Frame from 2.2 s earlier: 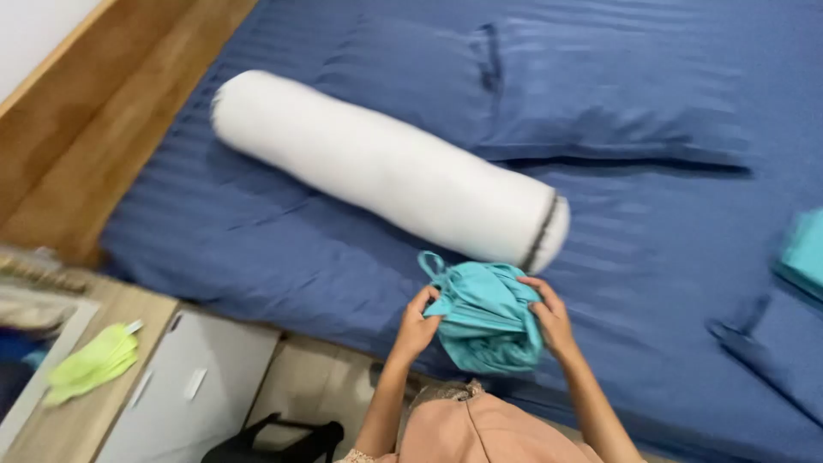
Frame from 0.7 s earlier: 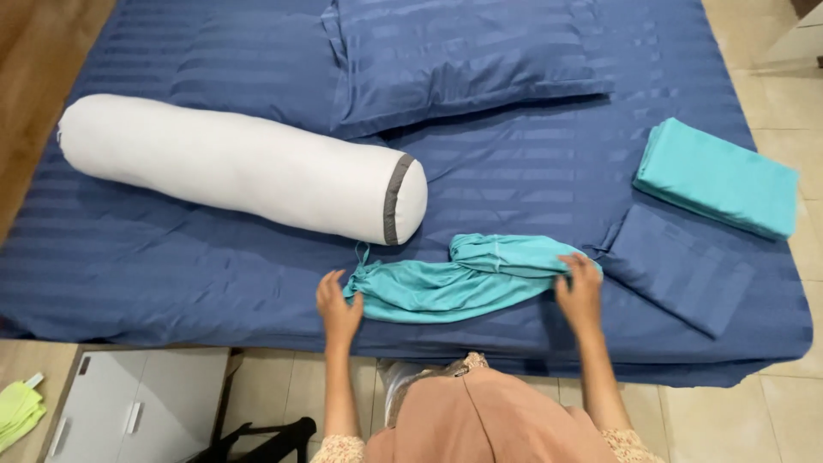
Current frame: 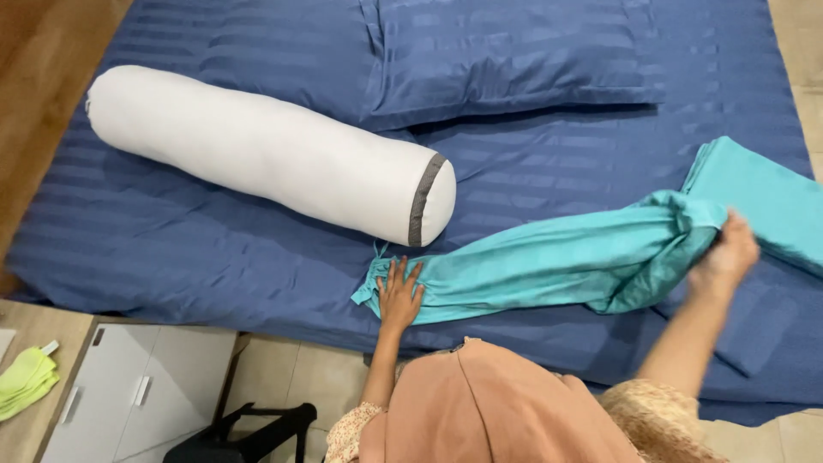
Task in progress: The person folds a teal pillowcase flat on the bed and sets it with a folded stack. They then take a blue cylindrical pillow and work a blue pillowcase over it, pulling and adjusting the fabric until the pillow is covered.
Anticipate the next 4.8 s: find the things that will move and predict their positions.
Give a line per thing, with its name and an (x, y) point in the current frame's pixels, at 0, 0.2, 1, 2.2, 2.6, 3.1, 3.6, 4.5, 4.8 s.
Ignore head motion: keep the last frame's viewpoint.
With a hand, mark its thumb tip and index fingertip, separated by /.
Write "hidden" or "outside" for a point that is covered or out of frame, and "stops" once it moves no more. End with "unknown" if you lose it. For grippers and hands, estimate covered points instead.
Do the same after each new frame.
teal drawstring pillowcase: (553, 264) (521, 269) (509, 273) (490, 287) (480, 300) (476, 269) (461, 279) (477, 270) (517, 386)
left hand: (423, 287)/(420, 262) (422, 290)/(418, 268) (333, 266)/(329, 261) (343, 285)/(338, 282) (392, 272)/(390, 252) (340, 268)/(339, 265) (363, 280)/(362, 268) (313, 296)/(307, 280) (251, 291)/(243, 281)
right hand: (735, 215)/(723, 210) (692, 262)/(698, 262) (686, 270)/(690, 266) (685, 271)/(676, 269) (590, 276)/(592, 259) (693, 257)/(682, 260) (586, 281)/(606, 266) (687, 310)/(678, 307) outside

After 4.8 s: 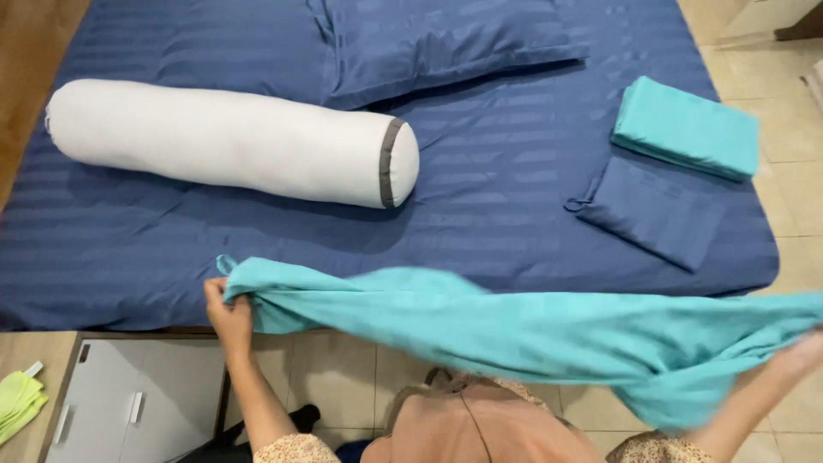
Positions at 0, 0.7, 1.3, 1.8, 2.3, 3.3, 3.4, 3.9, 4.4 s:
teal drawstring pillowcase: (514, 332) (533, 164) (536, 223) (556, 244) (545, 243) (526, 220) (547, 207) (601, 235) (569, 250)
left hand: (244, 289)/(235, 280) (319, 256)/(303, 228) (525, 266)/(518, 244) (474, 284)/(471, 278) (496, 228)/(492, 223) (485, 207)/(478, 187) (480, 210)/(476, 201) (497, 229)/(492, 211) (407, 248)/(394, 228)
right hand: outside/(821, 299) (799, 218)/(778, 212) (619, 203)/(621, 184) (763, 131)/(751, 130) (749, 160)/(730, 156) (699, 155)/(690, 156) (786, 149)/(771, 148) outside (710, 177)/(714, 155)

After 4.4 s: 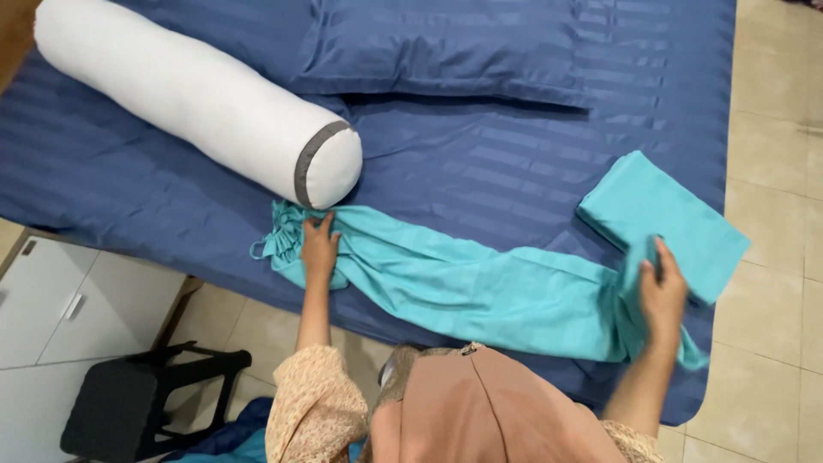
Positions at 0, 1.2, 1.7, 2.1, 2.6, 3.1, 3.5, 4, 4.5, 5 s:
teal drawstring pillowcase: (482, 289) (453, 333) (485, 332) (474, 288) (477, 263) (456, 268) (452, 265) (477, 266) (415, 265) (299, 272)
left hand: (339, 236)/(331, 212) (340, 355)/(354, 317) (271, 326)/(280, 321) (251, 244)/(259, 236) (266, 209)/(269, 207) (323, 266)/(303, 245) (378, 292)/(368, 267) (244, 308)/(225, 318) (201, 293)/(207, 294) (172, 296)/(191, 282)

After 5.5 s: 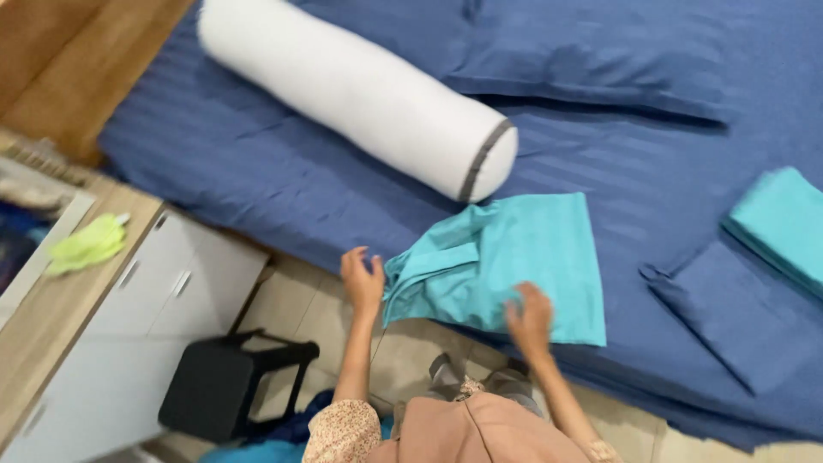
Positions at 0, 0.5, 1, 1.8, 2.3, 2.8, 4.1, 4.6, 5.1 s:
teal drawstring pillowcase: (502, 268) (534, 269) (603, 226) (649, 201) (591, 256) (598, 251) (587, 247) stops
left hand: (381, 259)/(368, 250) (569, 214)/(563, 184) (611, 101)/(618, 85) (537, 226)/(545, 212) (482, 297)/(486, 288) (527, 194)/(525, 199) (584, 221)/(572, 186) (584, 256)/(589, 222) (534, 254)/(523, 221)
right hand: (508, 306)/(518, 289) (593, 335)/(601, 334) (736, 258)/(735, 261) (728, 306)/(718, 292) (647, 380)/(634, 369) (711, 272)/(707, 270) (610, 224)/(644, 206) (584, 252)/(608, 231) (615, 286)/(652, 265)

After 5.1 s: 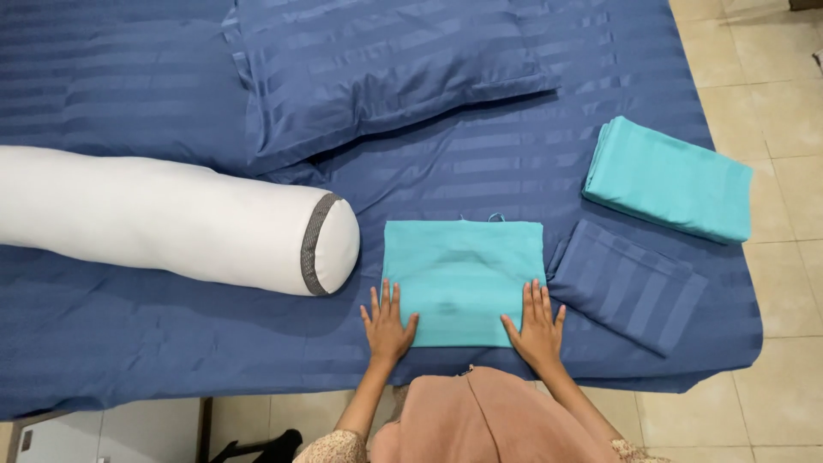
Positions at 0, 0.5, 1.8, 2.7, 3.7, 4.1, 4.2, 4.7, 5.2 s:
teal drawstring pillowcase: (464, 283) (461, 292) (479, 177) (460, 259) (466, 263) (462, 263) (462, 263) (462, 263) (450, 254)
left hand: (419, 314)/(397, 284) (486, 254)/(482, 222) (417, 210)/(420, 185) (403, 245)/(393, 242) (462, 270)/(451, 237) (455, 264)/(433, 232) (451, 260)/(426, 228) (424, 252)/(397, 229) (408, 257)/(386, 246)
right hand: (502, 317)/(527, 284) (488, 249)/(498, 222) (566, 245)/(565, 238) (515, 249)/(524, 238) (469, 262)/(472, 237) (464, 259)/(486, 228) (469, 253)/(492, 223) (479, 253)/(503, 229) (480, 257)/(496, 234)

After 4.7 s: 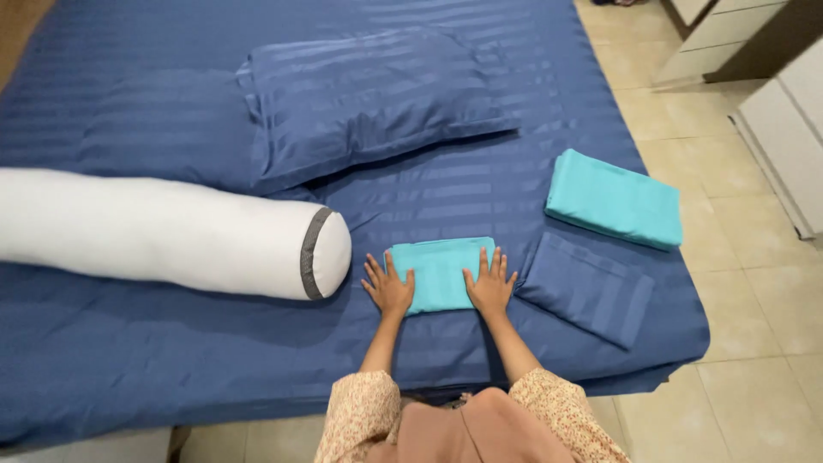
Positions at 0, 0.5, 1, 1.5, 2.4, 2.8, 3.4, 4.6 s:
teal drawstring pillowcase: (442, 274) (436, 267) (495, 262) (650, 196) (631, 181) (618, 190) stops
blue striped pillowcase: (586, 288) (586, 288) (586, 288) (586, 288) (586, 288) (586, 288) (606, 293) (614, 286)
left hand: (412, 271)/(386, 250) (397, 277)/(376, 268) (444, 262)/(434, 264) (584, 181)/(568, 179) (588, 164)/(564, 139) (565, 215)/(546, 197) (553, 269)/(534, 259) (588, 319)/(590, 311)
right hand: (464, 270)/(484, 246) (465, 274)/(478, 251) (534, 268)/(534, 245) (684, 232)/(699, 206) (661, 207)/(688, 181) (652, 238)/(670, 218) (626, 271)/(627, 256) (664, 296)/(662, 295)

